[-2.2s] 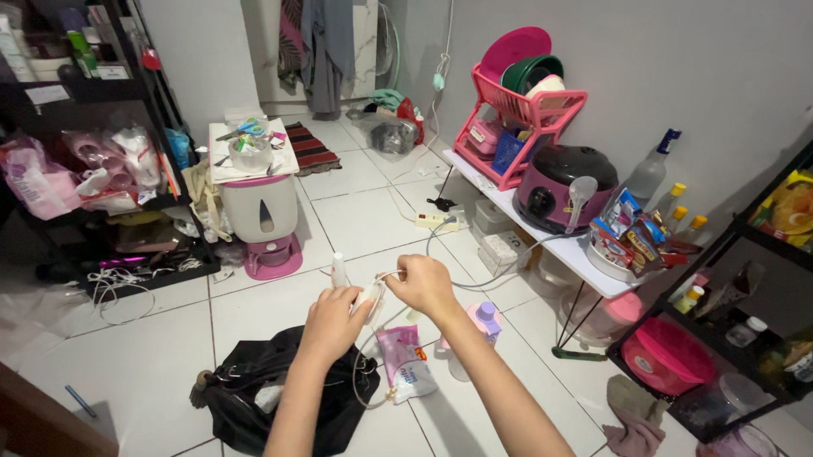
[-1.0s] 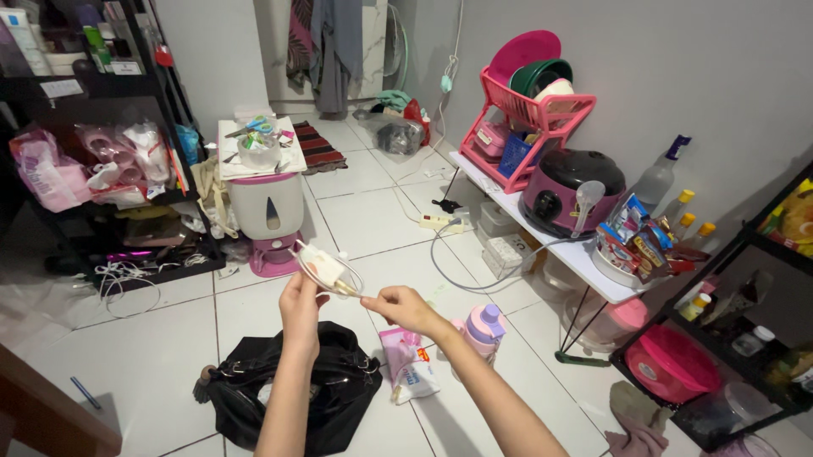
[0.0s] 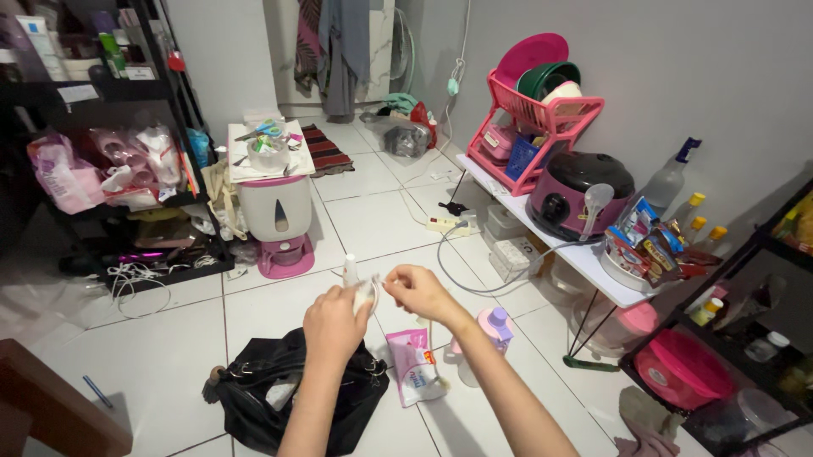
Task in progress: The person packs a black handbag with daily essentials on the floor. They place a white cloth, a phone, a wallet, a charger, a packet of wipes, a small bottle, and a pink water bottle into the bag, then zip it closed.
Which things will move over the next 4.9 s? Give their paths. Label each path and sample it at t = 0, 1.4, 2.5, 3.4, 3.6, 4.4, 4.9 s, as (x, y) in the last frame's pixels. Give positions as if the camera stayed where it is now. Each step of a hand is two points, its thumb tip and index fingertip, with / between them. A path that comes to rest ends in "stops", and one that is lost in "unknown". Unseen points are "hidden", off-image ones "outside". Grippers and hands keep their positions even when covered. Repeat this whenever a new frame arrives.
white charger with cable: (366, 294) (372, 320) (331, 284) (384, 337) (373, 338) (350, 349) (331, 412)
left hand: (370, 302)/(358, 290) (374, 327)/(367, 319) (319, 287)/(331, 285) (375, 324)/(376, 322) (365, 322)/(373, 324) (270, 361)/(242, 362) (262, 391)/(254, 350)
right hand: (386, 286)/(387, 291) (390, 297)/(397, 288) (359, 332)/(356, 345) (396, 321)/(381, 295) (377, 304)/(369, 301) (340, 337)/(341, 350) (311, 411)/(322, 420)

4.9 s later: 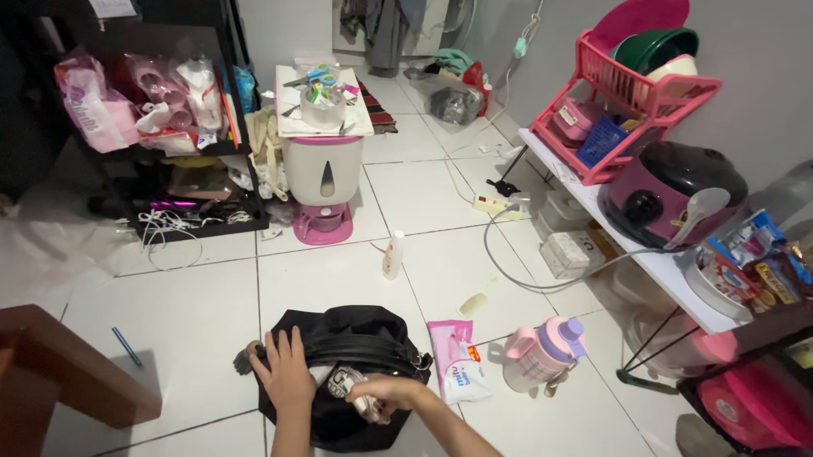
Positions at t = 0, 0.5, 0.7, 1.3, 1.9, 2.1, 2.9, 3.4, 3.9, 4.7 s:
white charger with cable: (367, 401) (365, 384) (380, 351) (375, 372) hidden hidden hidden hidden hidden hidden
pink packet of wipes: (457, 361) (457, 361) (457, 361) (457, 361) (457, 361) (457, 361) (460, 355) (448, 333) (437, 328) (417, 371)
left hand: (297, 368)/(292, 326) (321, 377)/(310, 346) (333, 353)/(324, 329) (358, 333)/(348, 318) (347, 340)/(336, 324) (326, 367)/(318, 335) (450, 396)/(457, 376) (451, 368)/(453, 356) (402, 311)/(383, 291) (390, 320)/(386, 330)
right hand: (347, 398)/(356, 407) (352, 375)/(355, 382) (371, 358)/(381, 354) (368, 343)/(365, 355) (372, 342)/(379, 328) (364, 372)/(371, 350) (455, 382)/(479, 376) (462, 345)/(466, 340) (466, 308)/(461, 309) (406, 364)/(403, 335)

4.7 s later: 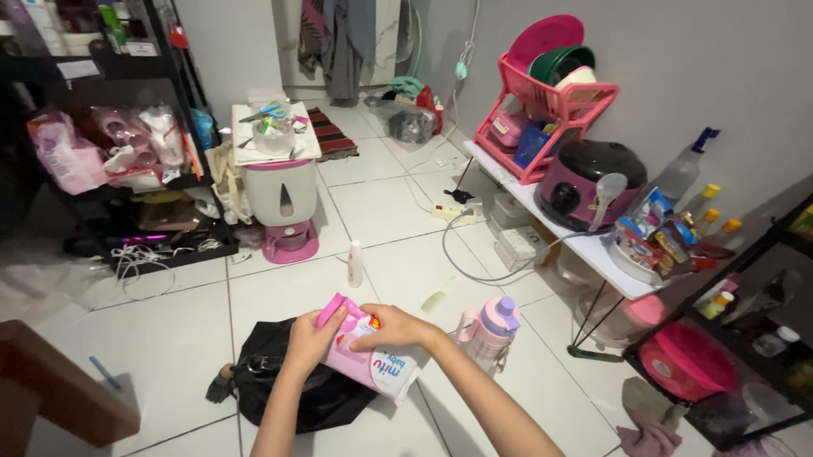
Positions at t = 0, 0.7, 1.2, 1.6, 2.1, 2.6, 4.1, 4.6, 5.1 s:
black handbag: (305, 381) (316, 365) (314, 375) (325, 371) (317, 366) (315, 376) (306, 371) (312, 378) (317, 377)
pink packet of wipes: (367, 352) (363, 412) (342, 368) (335, 344) (318, 343) (325, 347) stops
pale green comb: (434, 301) (434, 301) (434, 301) (434, 301) (434, 301) (434, 301) (433, 322) (388, 307) (326, 321)
left hand: (343, 312)/(343, 323) (294, 381)/(293, 378) (288, 352)/(302, 331) (304, 333)/(322, 313) (266, 330)/(284, 304) (290, 368)/(303, 341) (394, 347)/(383, 326) (301, 372)/(282, 327) (285, 338)/(277, 319)
right hand: (356, 346)/(356, 324) (357, 412)/(352, 409) (350, 358)/(341, 363) (356, 333)/(356, 330) (315, 350)/(335, 359) (374, 355)/(373, 367) (417, 348)/(427, 334) (399, 321)/(400, 313) (337, 323)/(339, 320)

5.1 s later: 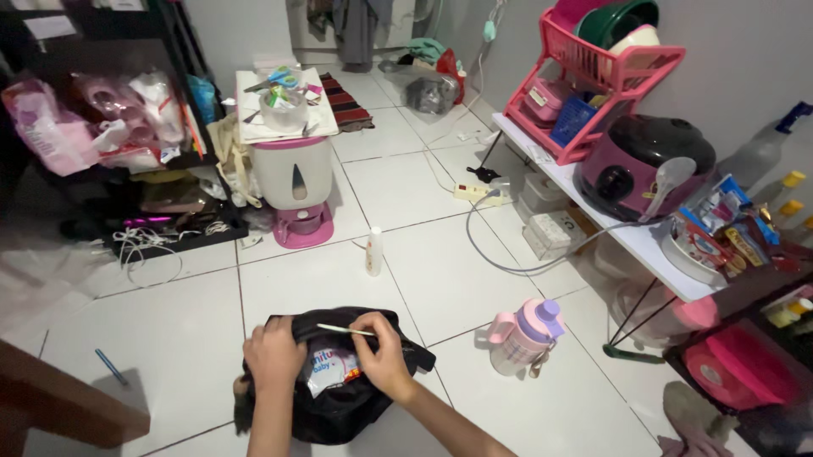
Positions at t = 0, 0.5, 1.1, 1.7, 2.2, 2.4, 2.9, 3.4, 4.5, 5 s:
black handbag: (333, 377) (335, 377) (338, 378) (338, 361) (338, 361) (338, 361) (338, 361) (332, 366) (333, 369) (370, 335)
pale green comb: (343, 330) (346, 359) hidden hidden hidden hidden hidden hidden hidden hidden
small white bottle: (373, 251) (373, 251) (373, 251) (373, 251) (373, 251) (373, 258) (400, 286) (324, 397) hidden hidden
left hand: (298, 344)/(289, 323) (298, 335)/(293, 308) (311, 349)/(309, 318) (358, 362)/(322, 321) (358, 356)/(323, 327) (358, 358)/(322, 327) (339, 377)/(325, 330) (302, 324)/(293, 307) (288, 402)/(257, 375) (321, 328)/(289, 319)
right hand: (356, 333)/(358, 330) (353, 379)/(350, 367) (344, 376)/(333, 362) (381, 288)/(381, 258) (371, 266)/(372, 232) (378, 258)/(375, 243) (411, 292)/(409, 278) (369, 442)/(346, 427) (414, 396)/(420, 382) (451, 296)/(453, 292)

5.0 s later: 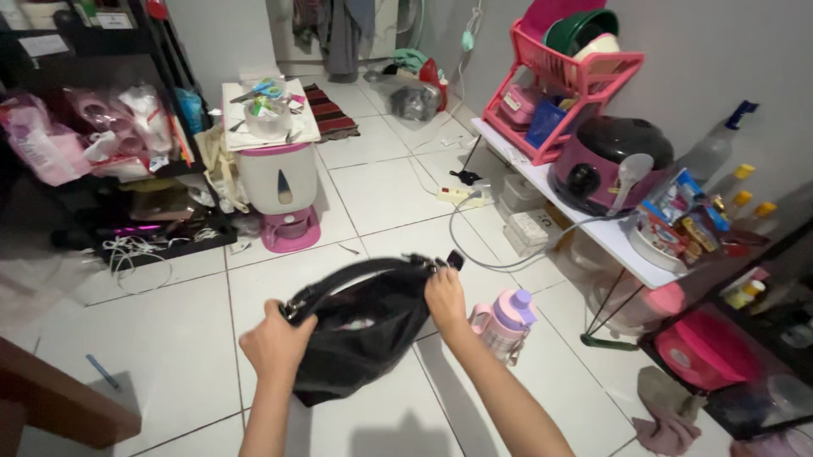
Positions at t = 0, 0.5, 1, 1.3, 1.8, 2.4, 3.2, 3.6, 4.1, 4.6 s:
black handbag: (360, 330) (369, 337) (369, 337) (369, 337) (356, 337) (358, 357) (362, 354) (356, 353) (355, 339) (356, 339)
pink packet of wipes: (343, 359) (343, 359) (343, 359) (343, 359) (343, 359) (343, 359) (343, 359) (343, 359) (376, 332) (392, 319)
pink water bottle with purple cap: (503, 326) (506, 327) (504, 334) (504, 332) (501, 324) (464, 324) (422, 310) (426, 296) (430, 313) (421, 287)
left hand: (311, 321)/(280, 313) (394, 348)/(371, 298) (511, 341)/(490, 302) (518, 341)/(495, 313) (407, 337)/(404, 318) (340, 375)/(324, 352) (344, 350)/(348, 326) (370, 344)/(364, 323) (368, 306)/(353, 272) (380, 314)/(380, 315)
right hand: (436, 289)/(438, 285) (503, 290)/(517, 280) (507, 299)/(515, 296) (509, 294)/(516, 296) (501, 328)/(520, 284) (468, 324)/(486, 282) (416, 316)/(446, 277) (418, 303)/(452, 268) (428, 323)/(451, 280) (410, 289)/(442, 257)

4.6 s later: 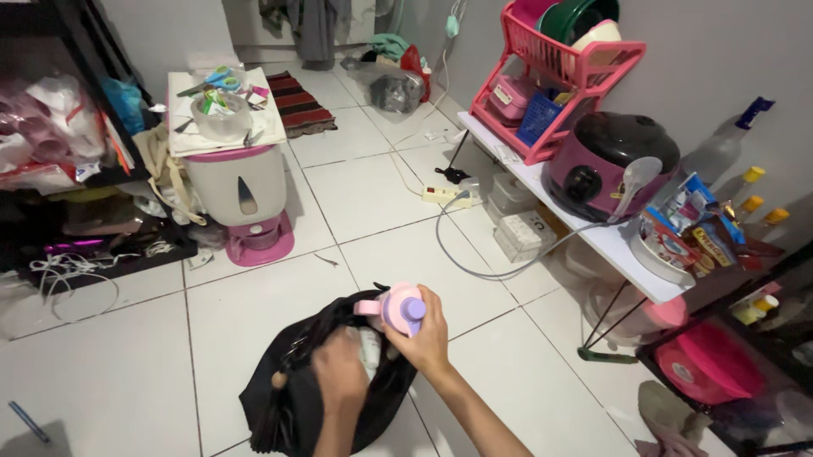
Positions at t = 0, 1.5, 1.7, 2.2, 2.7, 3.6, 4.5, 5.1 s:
black handbag: (325, 374) (327, 394) (328, 392) (331, 382) (331, 383) (365, 409) (372, 417) (383, 395)
pink packet of wipes: (366, 353) (362, 389) (358, 386) hidden hidden outside stops
pink water bottle with purple cap: (399, 315) (397, 359) (404, 353) (380, 356) (368, 354) (422, 367) (425, 361) (412, 359)
left hand: (353, 343)/(353, 343) (379, 406)/(370, 373) (364, 423)/(361, 403) (401, 375)/(364, 325) (387, 371)/(342, 333) (435, 390)/(413, 344) (347, 390)/(323, 380) (326, 336)/(301, 323)
right hand: (385, 322)/(422, 284) (388, 367)/(412, 317) (394, 362)/(419, 314) (385, 375)/(379, 327) (409, 368)/(410, 365) (427, 395)/(417, 341) (420, 366)/(438, 320) (456, 344)/(457, 321)

